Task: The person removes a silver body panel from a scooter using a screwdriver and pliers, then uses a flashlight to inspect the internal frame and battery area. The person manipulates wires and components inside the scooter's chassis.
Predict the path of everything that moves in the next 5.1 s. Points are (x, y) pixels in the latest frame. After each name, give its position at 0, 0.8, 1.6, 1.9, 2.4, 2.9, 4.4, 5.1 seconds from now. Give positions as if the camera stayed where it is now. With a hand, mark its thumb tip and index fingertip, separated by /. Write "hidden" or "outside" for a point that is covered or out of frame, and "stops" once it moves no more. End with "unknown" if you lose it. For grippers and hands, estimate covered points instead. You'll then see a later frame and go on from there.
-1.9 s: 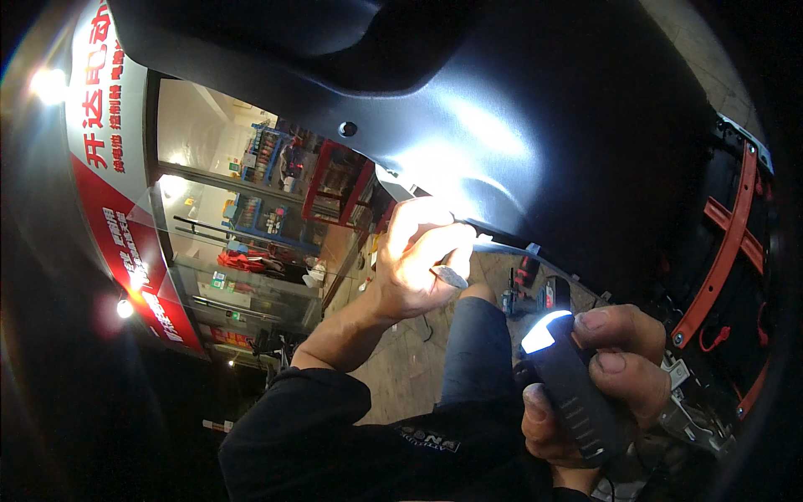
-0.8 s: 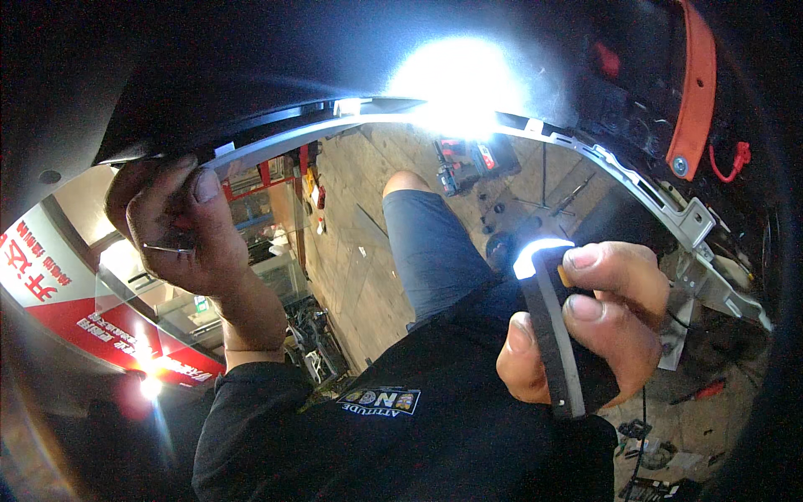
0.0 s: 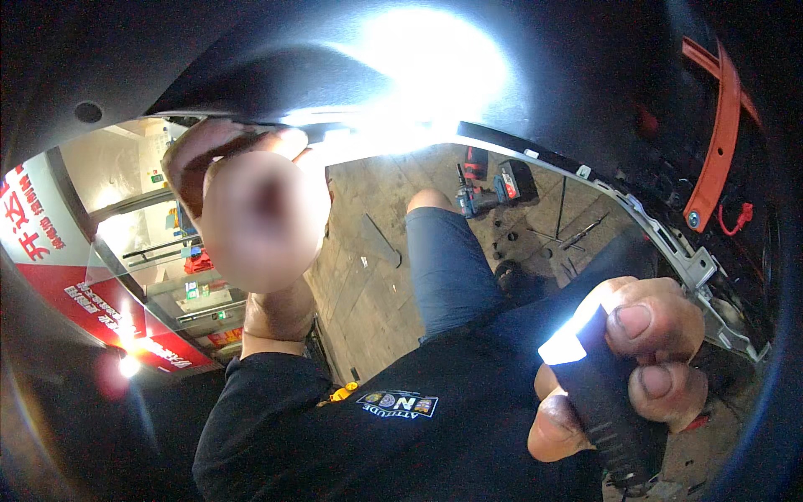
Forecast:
small black flashlight: (600, 395) (650, 339) (678, 336) (700, 338) (694, 336) (661, 324) (707, 332) (709, 356)
silver scooter body panel: (533, 153) (610, 154) (618, 183) (617, 183) (594, 173) (572, 168) (603, 195) (607, 198)
left hand: (304, 151)/(287, 136) (288, 159)/(270, 142) (228, 174)/(216, 157) (219, 171)/(214, 163) (240, 165)/(207, 172) (236, 159)/(203, 163) (202, 195)/(189, 186) (198, 200)/(186, 199)
right hand: (561, 369)/(651, 363) (610, 338)/(675, 310) (644, 335)/(696, 322) (674, 340)/(716, 317) (656, 366)/(711, 300) (632, 332)/(688, 282) (680, 340)/(715, 313) (680, 363)/(726, 343)

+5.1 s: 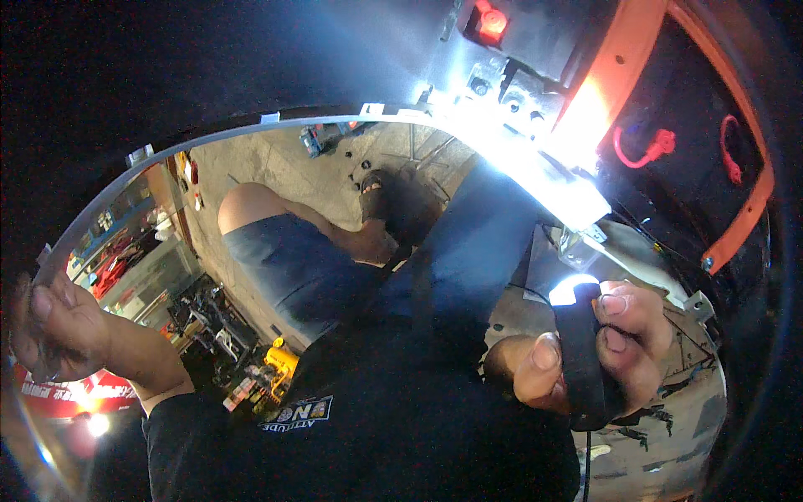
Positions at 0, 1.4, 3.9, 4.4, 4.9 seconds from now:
small black flashlight: (585, 351) (559, 351) hidden (388, 118) (446, 136)
silver scooter body panel: (433, 123) (414, 112) (371, 126) stops
left hand: (41, 296)/(34, 302) (44, 280)/(29, 265) (75, 190)/(21, 217) (437, 118)/(444, 111) (470, 140)/(468, 120)
right hand: (538, 354)/(613, 338) (487, 378)/(571, 368) (366, 170)/(371, 149) (533, 149)/(532, 145) (474, 220)/(489, 203)

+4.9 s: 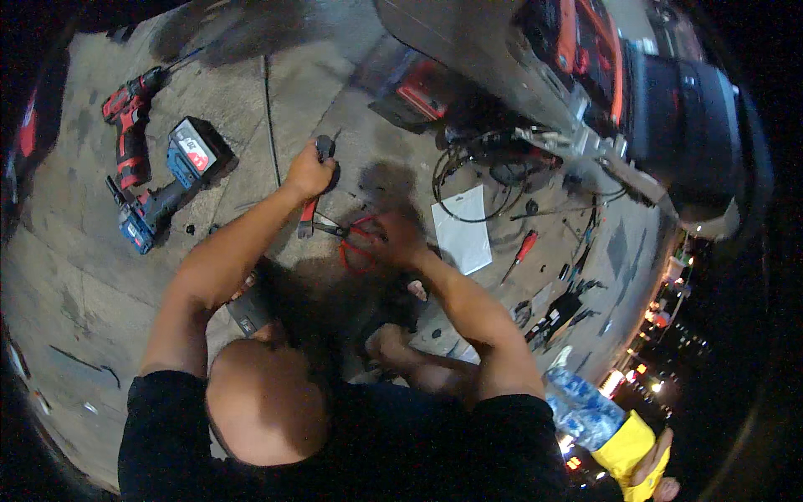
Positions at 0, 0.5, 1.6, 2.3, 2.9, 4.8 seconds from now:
small black flashlight: (325, 148) hidden (266, 265) (266, 265) hidden hidden
silver scooter body panel: (508, 82) (508, 82) (508, 82) (519, 111) (440, 48) (422, 82)
red-handled pry tool: (307, 216) hidden (406, 177) (403, 180) (445, 181) (445, 181)
left hand: (332, 157)/(320, 140) (434, 159)/(396, 140) (506, 90)/(524, 45) (515, 100)/(505, 80) (498, 108)/(504, 97) (522, 142)/(523, 121)
right hand: (366, 243)/(371, 219) (397, 182)/(393, 162) (376, 210)/(378, 194) (396, 206)/(402, 188) (626, 81)/(637, 69) unknown

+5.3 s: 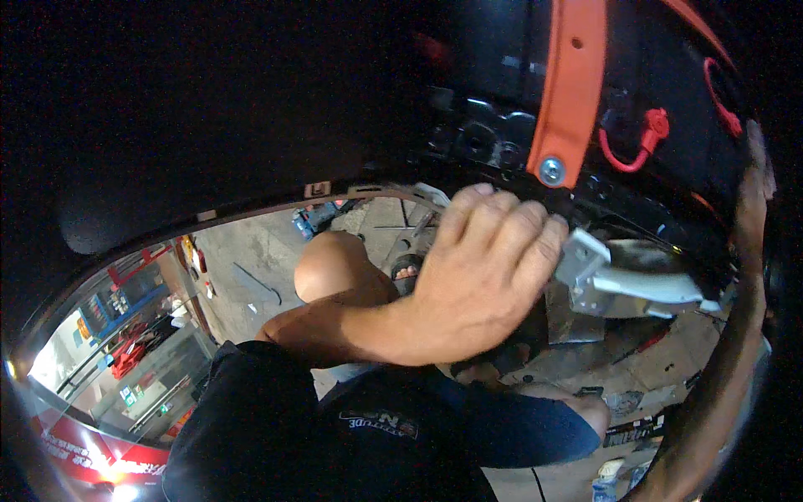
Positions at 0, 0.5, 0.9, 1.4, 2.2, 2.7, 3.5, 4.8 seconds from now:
small black flashlight: hidden hidden hidden hidden hidden hidden (561, 398) (624, 395)
silver scooter body panel: (420, 193) (401, 177) (403, 176) (389, 171) (377, 184) (388, 179) (398, 177) (428, 190)
left hand: (537, 266)/(556, 218) (495, 250)/(531, 224) (489, 249)/(525, 220) (476, 231)/(529, 197) (481, 261)/(527, 232) (467, 268)/(528, 234) (466, 260)/(522, 215) (483, 296)/(515, 256)

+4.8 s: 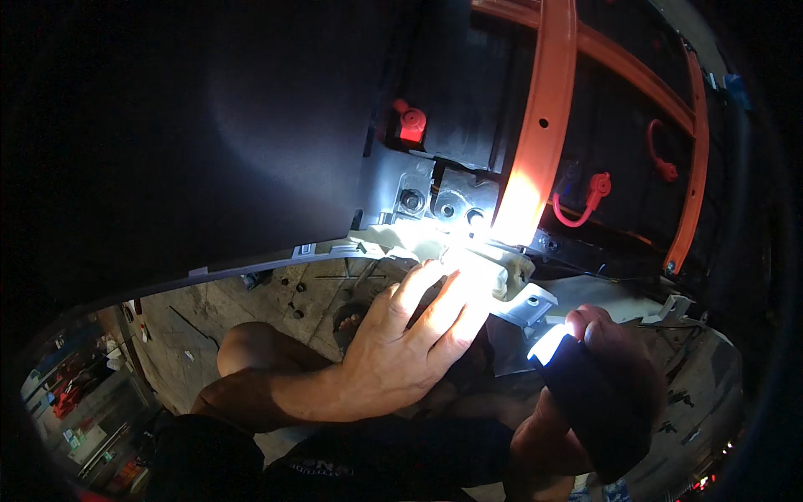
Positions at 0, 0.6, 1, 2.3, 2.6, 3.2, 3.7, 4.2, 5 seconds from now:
small black flashlight: (590, 402) (566, 386) (563, 400) (520, 383) (519, 388) (560, 427) (606, 414) (563, 430) (604, 414)
silver scooter body panel: (389, 243) (388, 248) (388, 248) (387, 246) (385, 246) (382, 251) (387, 250) (379, 251) (370, 247)
left hand: (443, 340)/(473, 301) (449, 340)/(478, 301) (453, 340)/(480, 301) (461, 336)/(482, 297) (462, 335)/(485, 297) (460, 335)/(484, 299) (448, 340)/(475, 300) (458, 330)/(483, 296) (455, 339)/(476, 295)
right hand: (573, 381)/(615, 329) (557, 374)/(590, 325) (548, 385)/(576, 340) (484, 371)/(508, 338) (494, 358)/(506, 332) (502, 501)/(597, 411) (597, 423)/(636, 352) (523, 408)/(574, 356) (562, 387)/(611, 355)

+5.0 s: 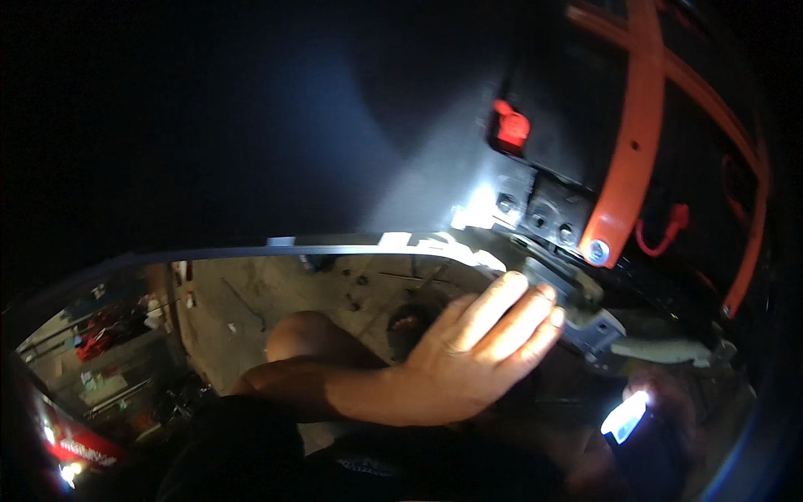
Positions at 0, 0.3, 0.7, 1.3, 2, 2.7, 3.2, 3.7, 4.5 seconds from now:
small black flashlight: (646, 449) (660, 455) (638, 453) (609, 459) (573, 466) (576, 461) (583, 468) (652, 452) (664, 452)
silver scooter body panel: (452, 248) (460, 250) (441, 241) (435, 240) (432, 244) (433, 240) (438, 241) stops
left hand: (519, 354)/(548, 313) (516, 351)/(542, 318) (523, 346)/(552, 306) (521, 345)/(549, 310) (516, 347)/(545, 308) (520, 347)/(548, 308) (517, 346)/(549, 309) (504, 348)/(544, 308) (508, 341)/(541, 307)
right hand: (614, 417)/(666, 390) (629, 423)/(682, 400) (618, 423)/(667, 384) (599, 439)/(643, 386) (596, 454)/(549, 419) (554, 483)/(615, 436) (575, 491)/(578, 424) (625, 435)/(689, 396) (646, 440)/(700, 398)

